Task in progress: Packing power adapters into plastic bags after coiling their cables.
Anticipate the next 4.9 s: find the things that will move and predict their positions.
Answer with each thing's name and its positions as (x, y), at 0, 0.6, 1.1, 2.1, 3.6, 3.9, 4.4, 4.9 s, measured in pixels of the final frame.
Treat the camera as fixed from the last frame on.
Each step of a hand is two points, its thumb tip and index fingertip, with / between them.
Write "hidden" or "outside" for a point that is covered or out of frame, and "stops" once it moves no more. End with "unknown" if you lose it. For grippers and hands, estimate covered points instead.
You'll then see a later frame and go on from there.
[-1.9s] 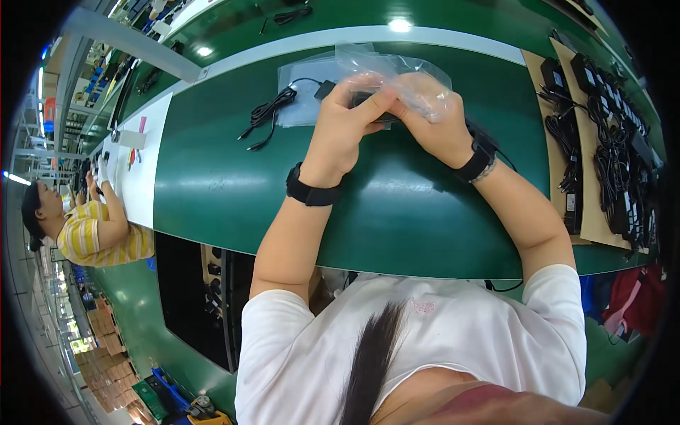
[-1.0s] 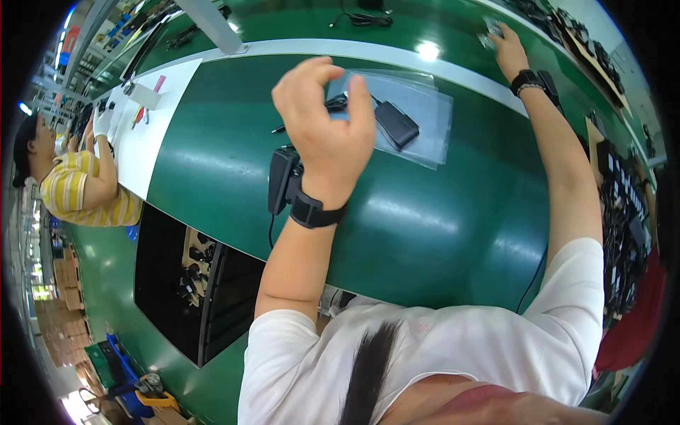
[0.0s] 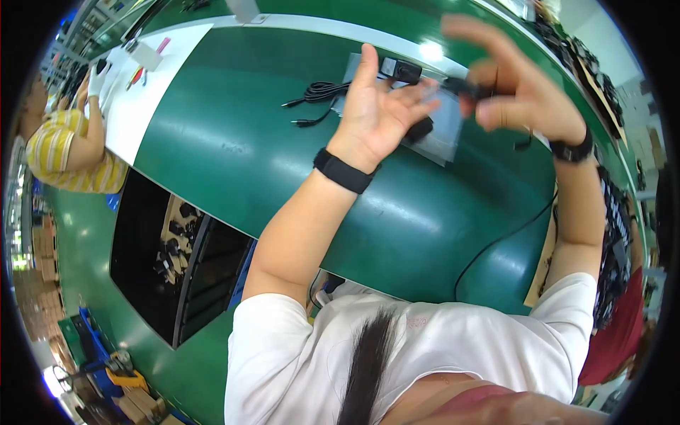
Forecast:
black power adapter with coiled cable: (402, 71) (499, 149) (487, 135) (490, 142) (626, 224) (636, 255) (606, 204) (585, 200)
clear plastic bag: hidden hidden hidden hidden (423, 117) (407, 113) (458, 143) (478, 152)
left hand: (367, 47)/(407, 68) (470, 142)/(444, 97) (469, 139)/(441, 102) (471, 148)/(441, 104) (424, 113)/(412, 116) (431, 107)/(415, 107) (462, 139)/(443, 136) (474, 158)/(459, 151)
right hand: (476, 105)/(444, 46) (484, 131)/(472, 109) (463, 143)/(466, 105) (469, 141)/(458, 139) (541, 124)/(536, 109) (551, 126)/(546, 112) (532, 117)/(510, 115) (539, 139)/(516, 133)

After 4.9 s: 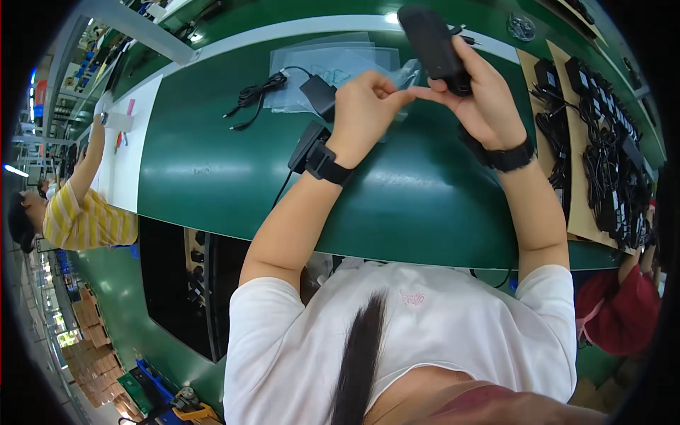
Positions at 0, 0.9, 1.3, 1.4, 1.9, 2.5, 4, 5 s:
black power adapter with coiled cable: (432, 45) (429, 84) (433, 108) (438, 111) (431, 38) (428, 26) (347, 44) (346, 47)
clear plastic bag: (402, 85) (396, 103) (397, 70) (433, 127) (423, 21) (441, 6) (370, 46) (381, 48)
left hand: (406, 94)/(389, 93) (397, 81)/(394, 80) (422, 83)/(422, 84) (426, 87)/(426, 84) (452, 83)/(463, 79) (394, 13)/outside (373, 51)/(367, 36) (360, 54)/(352, 31)
right hand: (458, 42)/(433, 48) (444, 94)/(457, 57) (432, 122)/(431, 90) (429, 121)/(430, 96) (439, 54)/(428, 50) (428, 28)/(417, 21) (381, 71)/(378, 50) (433, 20)/(435, 1)

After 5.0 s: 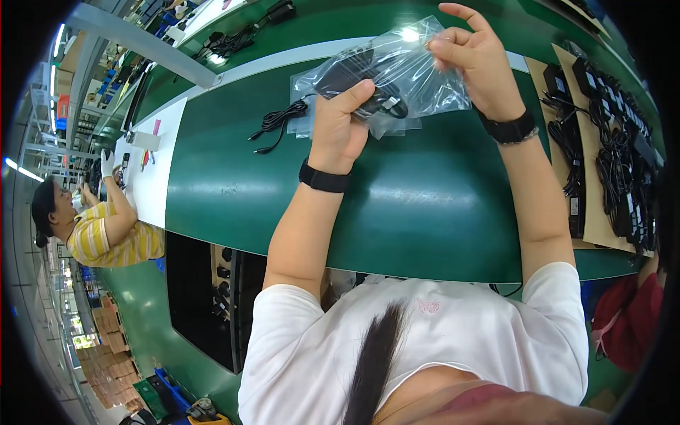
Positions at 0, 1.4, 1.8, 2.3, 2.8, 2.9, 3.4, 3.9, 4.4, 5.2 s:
black power adapter with coiled cable: (353, 81) (382, 102) (386, 112) (373, 96) (441, 5) (445, 6) (464, 11) stops
clear plastic bag: (385, 79) (382, 81) (391, 103) (373, 94) (441, 5) (445, 6) (464, 11) stops
black power adapter with coiled cable: hidden hidden hidden hidden (279, 10) (286, 8) (308, 4) (321, 1) (301, 11) (309, 94)
left hand: (370, 81)/(361, 59) (366, 82)/(379, 72) (378, 81)/(392, 77) (356, 73)/(357, 66) (310, 75)/(306, 68) (304, 74)/(305, 70) (412, 113)/(399, 103) (380, 128)/(376, 115) (377, 125)/(380, 117) (349, 89)/(314, 66)
right hand: (436, 40)/(438, 20) (405, 65)/(388, 68) (417, 69)/(401, 64) (391, 60)/(376, 65) (436, 16)/(440, 9) (419, 19)/(422, 8) (381, 46)/(373, 31) (301, 21)/(306, 8) outside (417, 93)/(403, 66)

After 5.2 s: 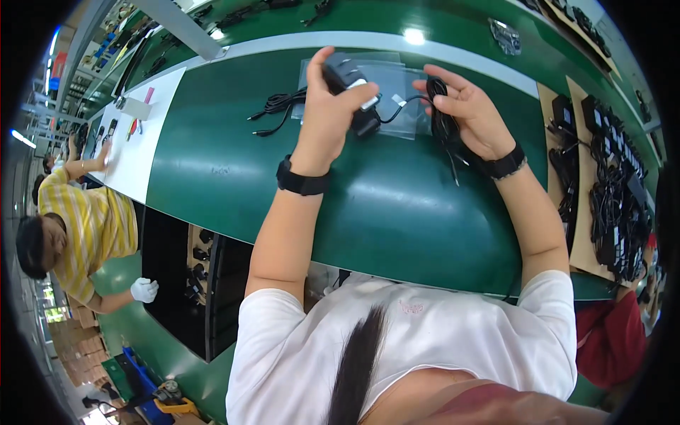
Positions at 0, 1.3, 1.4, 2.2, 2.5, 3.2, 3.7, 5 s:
black power adapter with coiled cable: (348, 81) (360, 92) (373, 100) (431, 122) (422, 110) (427, 106) (532, 77) hidden
left hand: (370, 83)/(335, 53) (393, 97)/(325, 69) (403, 110)/(339, 74) (439, 141)/(394, 95) (434, 123)/(386, 84) (430, 112)/(380, 76) (440, 73)/(409, 45) (386, 92)/(379, 95)
right hand: (437, 100)/(424, 70) (426, 115)/(410, 110) (423, 113)/(406, 114) (458, 79)/(439, 72) (445, 89)/(431, 74) (424, 108)/(404, 100) (502, 55)/(504, 38) (543, 68)/(537, 39)

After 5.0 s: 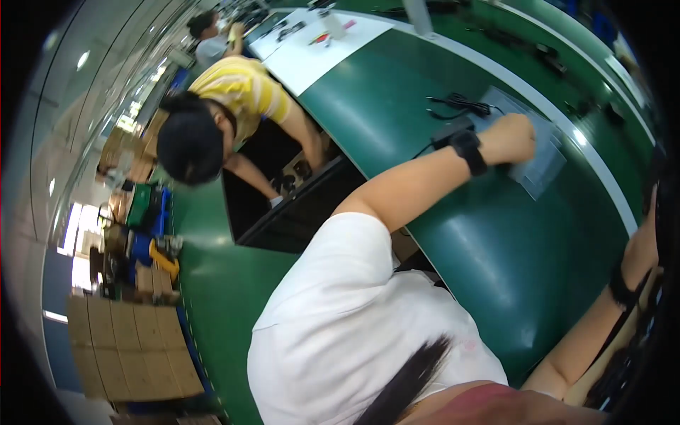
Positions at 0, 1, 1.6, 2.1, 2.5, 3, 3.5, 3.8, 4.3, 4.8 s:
black power adapter with coiled cable: hidden (574, 181) (572, 181) (573, 163) (569, 153) (564, 109) (537, 116) (537, 118) (524, 122) (501, 101)
clear plastic bag: (534, 154) (546, 195) (571, 144) (582, 130) (553, 133) (560, 104) (544, 126) (539, 127) (530, 132) (516, 108)
left hand: (531, 145)/(525, 145) (558, 165)/(549, 164) (568, 180)/(562, 172) (565, 165)/(558, 155) (569, 176)/(565, 169) (579, 180)/(571, 156) (541, 118)/(547, 119) (534, 132)/(542, 130) (538, 136)/(542, 127) (511, 103)/(516, 97)
right hand: (646, 206)/(651, 176) (569, 195)/(588, 177) (570, 184)/(568, 183) (559, 174)/(586, 163) (563, 173)/(580, 146) (568, 122)/(581, 103) (542, 136)/(547, 118) (544, 136)/(557, 120) (529, 145)/(545, 123) (570, 136)/(581, 113)

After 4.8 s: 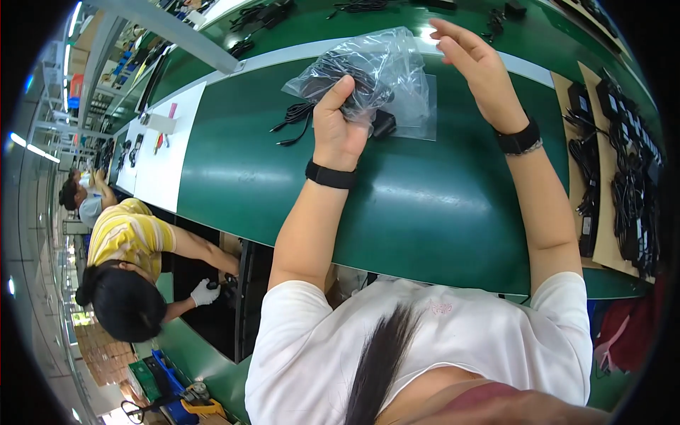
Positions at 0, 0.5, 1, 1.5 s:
black power adapter with coiled cable: (340, 83) (368, 90) (380, 90) (395, 102)
clear plastic bag: (359, 76) (383, 75) (413, 70) (411, 71)
left hand: (351, 77)/(352, 66) (380, 87)/(378, 72) (397, 92)/(392, 71) (387, 85)/(393, 90)
right hand: (433, 59)/(427, 25) (436, 51)/(412, 53) (414, 69)/(393, 65) (401, 99)/(394, 77)

